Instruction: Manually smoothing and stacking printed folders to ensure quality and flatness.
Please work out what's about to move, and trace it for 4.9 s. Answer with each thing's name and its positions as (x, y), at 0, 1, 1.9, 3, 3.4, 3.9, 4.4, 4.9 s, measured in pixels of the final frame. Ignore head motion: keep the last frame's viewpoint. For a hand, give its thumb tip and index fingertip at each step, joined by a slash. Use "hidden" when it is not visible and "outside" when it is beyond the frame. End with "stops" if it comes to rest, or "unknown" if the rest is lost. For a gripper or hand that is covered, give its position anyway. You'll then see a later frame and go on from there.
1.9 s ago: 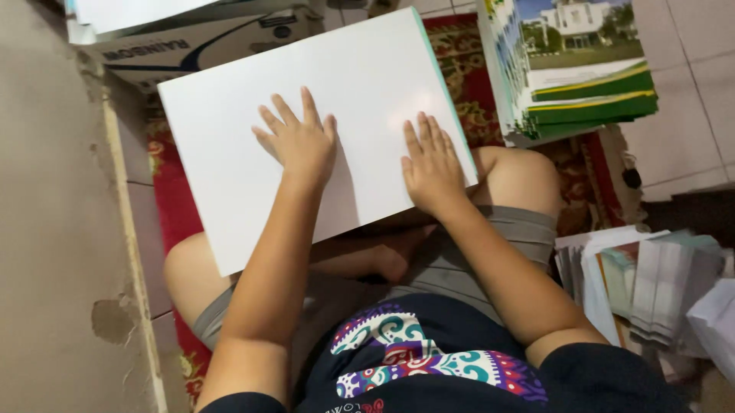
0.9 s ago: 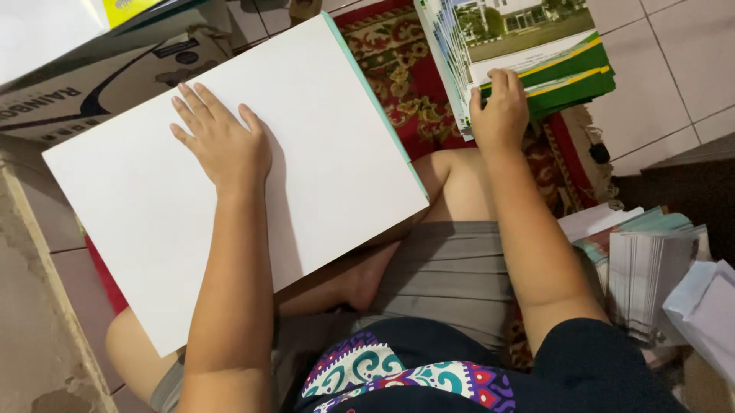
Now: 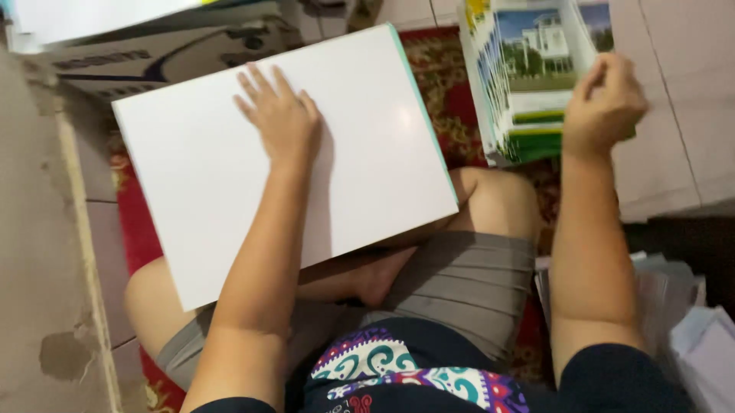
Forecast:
yellow and green printed folder with building photo: (588, 52) (309, 171) (318, 147) (316, 161) (324, 153) (332, 154) (323, 156) (325, 150)
left hand: (304, 96)/(276, 66) (253, 176)/(234, 157) (260, 150)/(244, 118) (262, 149)/(245, 117) (344, 193)/(329, 160) (238, 101)/(218, 63) (273, 139)/(240, 116) (273, 137)/(240, 113)
right hand: (608, 67)/(592, 67) (341, 204)/(349, 168) (332, 174)/(331, 129) (335, 255)/(314, 235) (346, 172)/(343, 135) (349, 174)/(345, 135) (276, 145)/(261, 113) (270, 105)/(258, 69)

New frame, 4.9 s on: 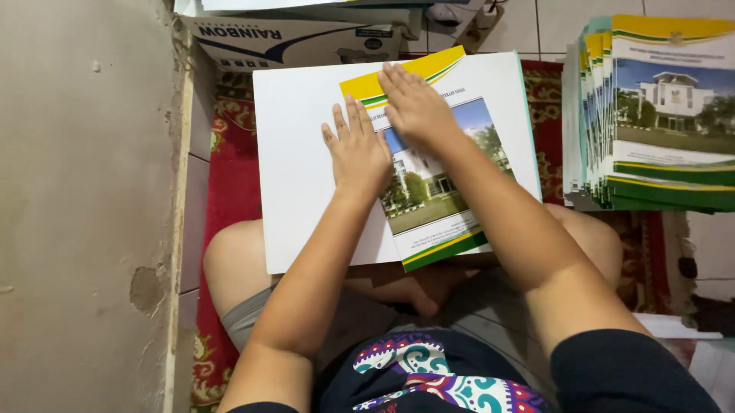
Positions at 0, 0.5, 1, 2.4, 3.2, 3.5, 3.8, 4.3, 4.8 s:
left hand: (381, 134)/(356, 105) (384, 133)/(358, 104) (399, 121)/(397, 91) (397, 151)/(378, 115) (406, 98)/(383, 69) (413, 109)/(394, 75) (423, 187)/(413, 152) (451, 236)/(449, 197) (401, 139)/(393, 105)
right hand: (388, 104)/(384, 68) (482, 190)/(493, 152) (469, 205)/(485, 168) (374, 105)/(361, 74) (477, 148)/(487, 113) (475, 147)/(486, 113) (471, 150)/(488, 116) (468, 236)/(477, 199) (458, 215)/(473, 181)

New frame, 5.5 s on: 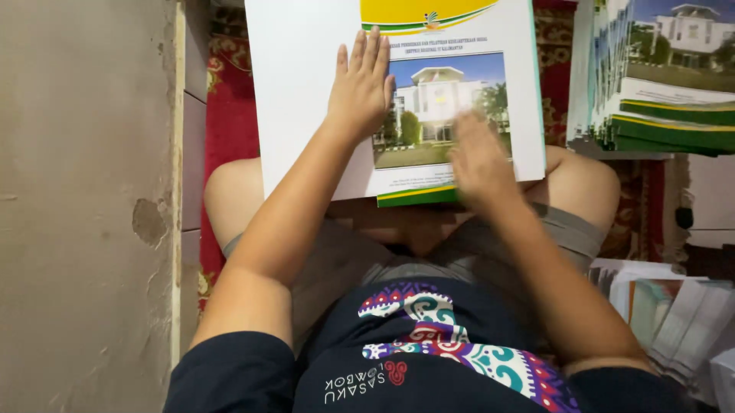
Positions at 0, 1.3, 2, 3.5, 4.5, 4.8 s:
yellow and green printed folder with building photo: (438, 94) (430, 108) (469, 86) (453, 77) (391, 103) (390, 97)
left hand: (394, 75)/(385, 36) (371, 143)/(364, 102) (396, 130)/(398, 89) (394, 119)/(398, 91) (373, 85)/(366, 50) (374, 84)/(365, 48)
right hand: (451, 155)/(447, 122) (504, 185)/(513, 167) (544, 150)/(554, 124) (465, 120)/(452, 101) (400, 159)/(388, 121) (377, 66)/(378, 27)

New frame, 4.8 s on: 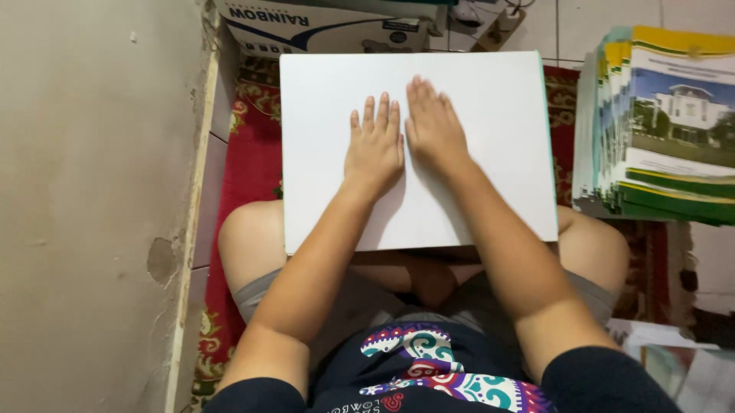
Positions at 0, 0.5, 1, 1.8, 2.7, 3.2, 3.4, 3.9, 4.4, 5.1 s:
left hand: (401, 136)/(395, 104) (399, 132)/(391, 98) (398, 135)/(393, 100) (442, 231)/(442, 194) (428, 141)/(421, 105) (393, 183)/(383, 146) (390, 184)/(380, 146) (386, 184)/(379, 146) (433, 132)/(424, 100) (450, 219)/(448, 184)
right hand: (406, 121)/(409, 87) (408, 178)/(412, 142) (406, 64)/(419, 22) (472, 149)/(495, 115) (472, 150)/(495, 115) (408, 184)/(420, 139) (393, 131)/(400, 92) (484, 126)/(505, 95) (497, 186)/(519, 155) (488, 186)/(507, 158)

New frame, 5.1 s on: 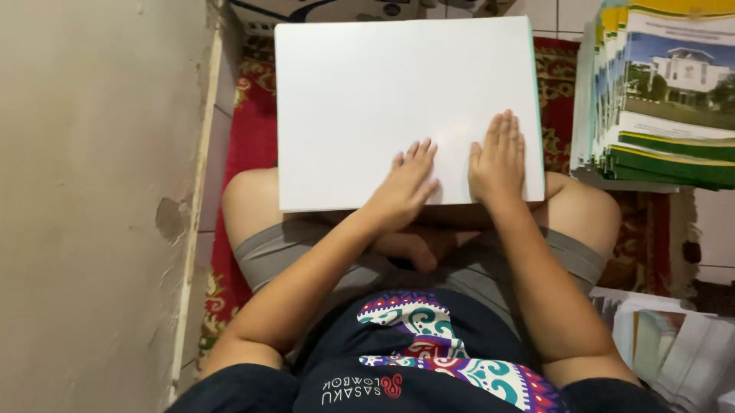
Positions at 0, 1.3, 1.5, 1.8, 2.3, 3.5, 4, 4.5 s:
left hand: (429, 176)/(428, 143) (372, 133)/(358, 112) (387, 124)/(375, 105) (328, 106)/(325, 89) (300, 109)/(272, 90) (440, 91)/(443, 69) stops

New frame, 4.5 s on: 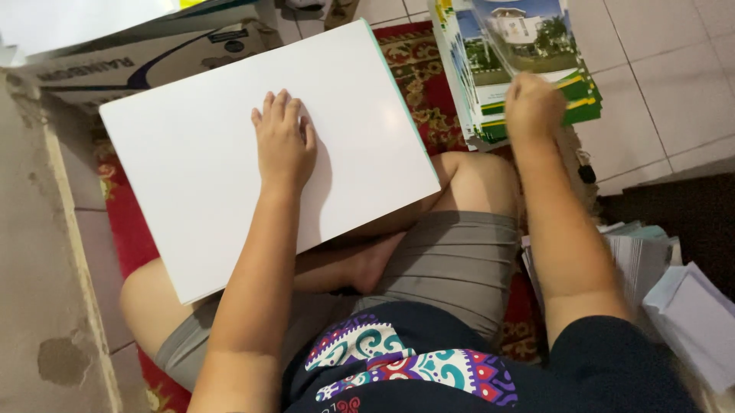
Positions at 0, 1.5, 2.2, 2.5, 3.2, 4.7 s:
yellow and green printed folder with building photo: (511, 52) (316, 137) (314, 140) (320, 133) stops
left hand: (303, 123)/(299, 105) (262, 145)/(252, 110) stops
right hand: (519, 81)/(514, 96) (307, 145)/(316, 105) (302, 261)/(287, 243) (339, 155)/(353, 116) (344, 163)/(348, 123) (338, 26)/outside

